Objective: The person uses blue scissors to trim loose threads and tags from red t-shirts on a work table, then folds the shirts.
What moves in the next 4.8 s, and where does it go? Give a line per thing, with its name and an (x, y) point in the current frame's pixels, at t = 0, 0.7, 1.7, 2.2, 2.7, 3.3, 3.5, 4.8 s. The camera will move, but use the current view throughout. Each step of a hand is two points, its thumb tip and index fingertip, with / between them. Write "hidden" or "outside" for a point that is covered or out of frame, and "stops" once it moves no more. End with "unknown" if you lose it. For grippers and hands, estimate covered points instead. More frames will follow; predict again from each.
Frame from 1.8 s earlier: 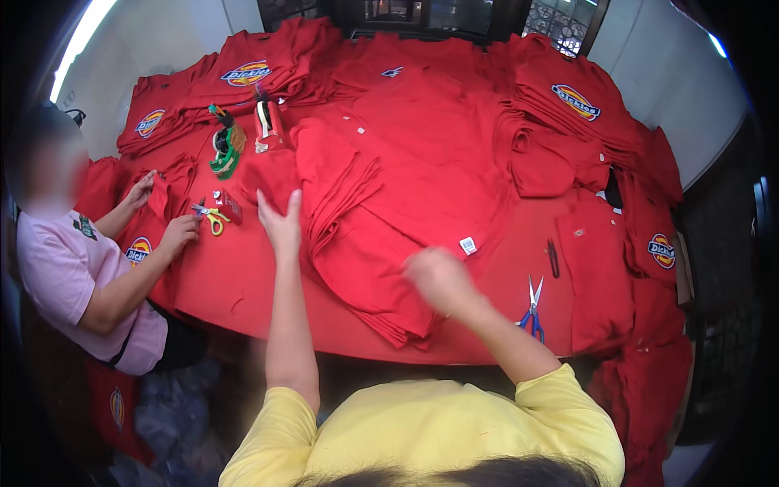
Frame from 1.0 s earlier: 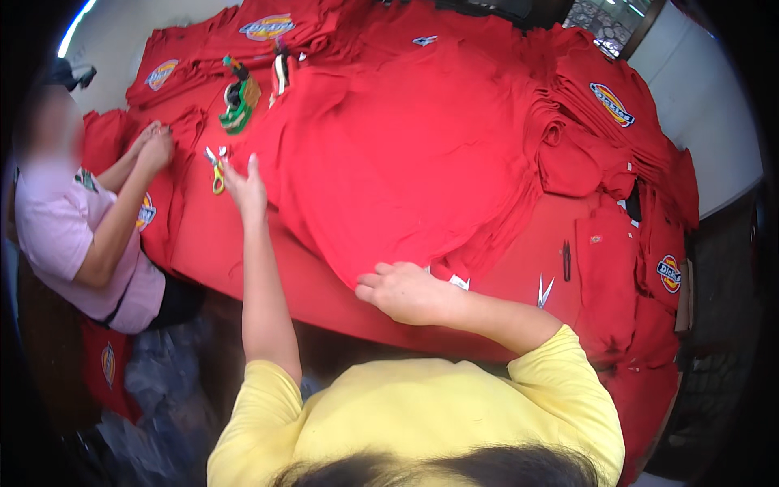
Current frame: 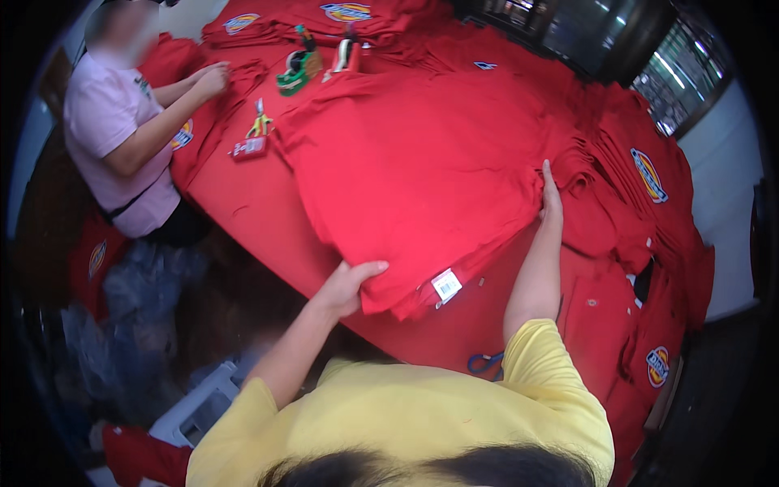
blue-handled scissors: (489, 363) (489, 363) (489, 363) (489, 363) (505, 357) (503, 362) (504, 362) (425, 351)
stack of red t-shirts: (414, 183) (437, 121) (440, 205) (424, 239) (409, 257) stops
red t-shirt: hidden hidden (450, 204) (436, 220) (425, 239) (430, 231) stops
right hand: (543, 162)/(527, 168) (650, 24)/(638, 17) (551, 100)/(564, 95) (435, 284)/(445, 248) (508, 362)/(525, 354) (484, 376)/(514, 373) (486, 376)/(514, 370) (422, 379)/(440, 347)

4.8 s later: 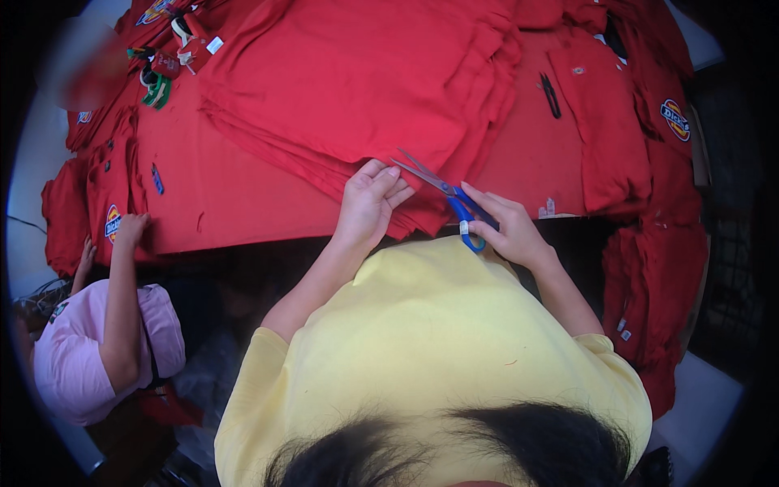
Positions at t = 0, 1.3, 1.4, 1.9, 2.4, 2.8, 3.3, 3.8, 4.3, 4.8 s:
blue-handled scissors: (453, 195) (481, 127) (485, 129) (448, 192) (456, 194) (418, 128) (445, 191) (446, 199) (453, 204) (439, 128)
red t-shirt: (365, 73) (364, 82) (361, 83) (359, 81) (357, 82) (359, 81) (358, 82) (356, 87) (357, 88) (362, 77)
left hand: (395, 167)/(396, 167) (397, 172)/(404, 172) (395, 173)/(402, 172) (396, 173)/(399, 158) (398, 173)/(402, 158) (395, 169)/(402, 163) (383, 173)/(384, 155) (390, 176)/(390, 156) (394, 177)/(394, 159) (398, 171)/(400, 159)
right hand: (472, 226)/(466, 182) (460, 162)/(475, 124) (474, 168)/(484, 130) (470, 222)/(457, 181) (474, 219)/(461, 185) (430, 172)/(428, 124) (468, 225)/(457, 178) (467, 232)/(457, 188) (476, 228)/(460, 195) (445, 179)/(441, 129)

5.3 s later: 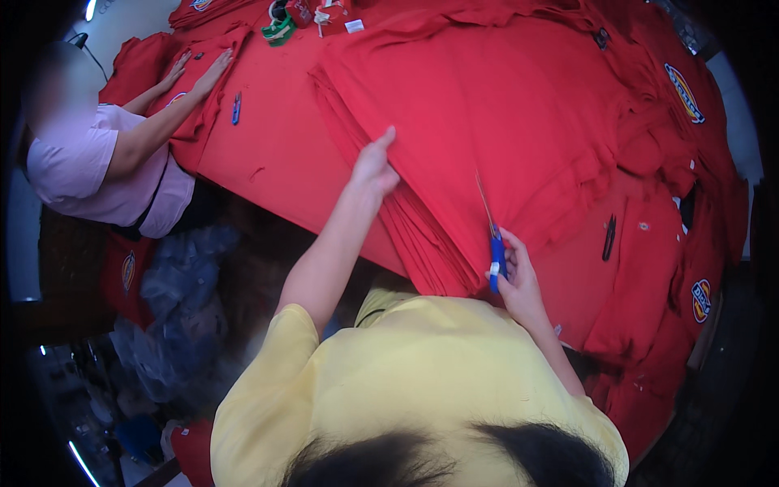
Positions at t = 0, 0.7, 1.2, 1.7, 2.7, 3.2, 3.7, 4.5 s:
blue-handled scissors: (494, 234) (424, 136) (370, 105) (371, 103) (377, 108) (438, 109) (583, 278) (577, 267)
red t-shirt: (487, 128) (481, 103) (473, 84) (473, 82) (470, 80) (482, 93) (470, 141) (462, 127)
left hand: (393, 127)/(403, 125) (342, 85)/(349, 74) (343, 86)/(345, 72) (350, 90)/(349, 68) (348, 86)/(349, 68) (334, 81)/(330, 68) (339, 81)/(333, 78) (327, 47)/(318, 47)
right hand: (494, 273)/(500, 234) (426, 169)/(439, 133) (377, 136)/(386, 102) (387, 128)/(385, 96) (389, 131)/(388, 101) (451, 137)/(450, 108) (575, 296)/(588, 287) (530, 272)/(531, 266)

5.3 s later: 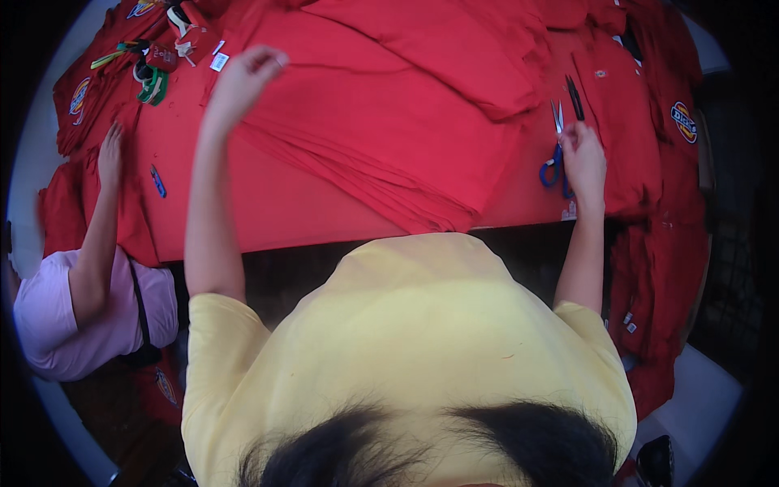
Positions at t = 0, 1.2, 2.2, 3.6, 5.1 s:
blue-handled scissors: (559, 146) (471, 203) (467, 117) (253, 90) (490, 166)
red t-shirt: (383, 122) (383, 122) (348, 96) (286, 45) (369, 95)
left hand: (280, 59)/(281, 52) (384, 178)/(369, 150) (213, 99)/(216, 112) (222, 92)/(211, 81) (221, 19)/(214, 4)
right hand: (563, 132)/(570, 125) (495, 207)/(481, 173) (479, 155)/(468, 114) (277, 106)/(269, 81) (497, 196)/(508, 152)

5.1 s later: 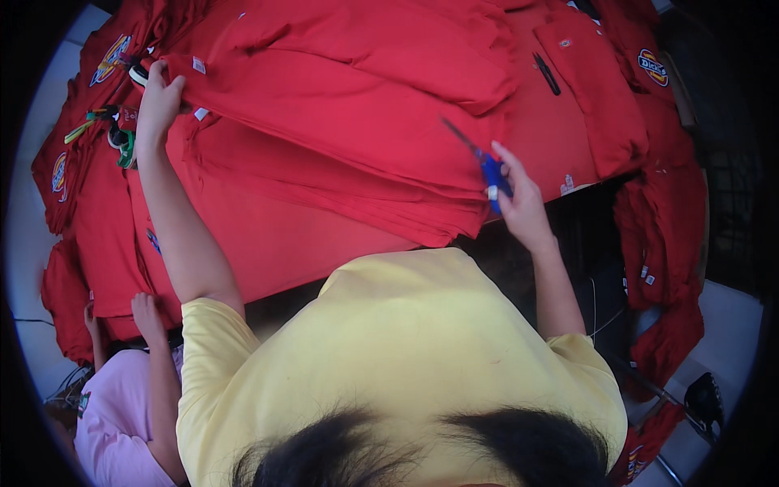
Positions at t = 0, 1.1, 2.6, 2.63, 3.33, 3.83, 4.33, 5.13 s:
blue-handled scissors: (483, 159) (524, 159) (352, 129) (338, 130) (254, 144) (247, 146) (259, 145) (261, 140)
red t-shirt: (347, 116) (363, 26) stops
red t-shirt: (316, 168) (316, 168) (319, 120) (316, 118) (294, 105) (283, 104) stops
left hand: (183, 73)/(172, 59) (340, 191)/(340, 179) (212, 154)/(222, 162) (211, 152)/(220, 162) (213, 152)/(205, 139) (210, 153)/(199, 140) (215, 149)/(203, 138) (215, 144)/(203, 127)
right hand: (497, 186)/(497, 142) (525, 189)/(526, 159) (387, 148)/(367, 123) (370, 151)/(352, 125) (281, 159)/(264, 130) (276, 164)/(258, 130) (288, 158)/(270, 136) (288, 150)/(270, 129)

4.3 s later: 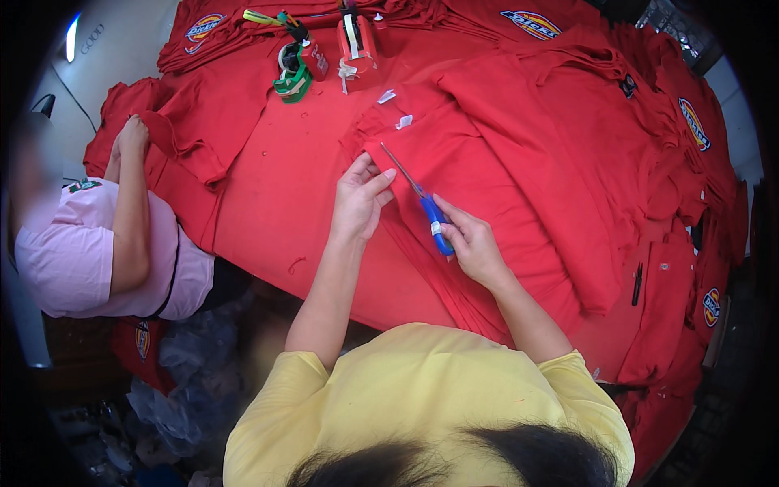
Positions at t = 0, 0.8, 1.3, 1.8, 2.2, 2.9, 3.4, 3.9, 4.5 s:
left hand: (391, 171)/(384, 148) (398, 169)/(393, 142) (396, 170)/(394, 142) (405, 175)/(402, 149) (387, 159)/(389, 142) (398, 172)/(398, 152) (403, 173)/(401, 152) (409, 177)/(408, 155) (410, 178)/(408, 155)
right hand: (440, 230)/(437, 198) (446, 224)/(442, 194) (444, 230)/(448, 190) (445, 221)/(449, 182) (453, 224)/(445, 195) (446, 234)/(453, 194) (446, 236)/(454, 195) stops

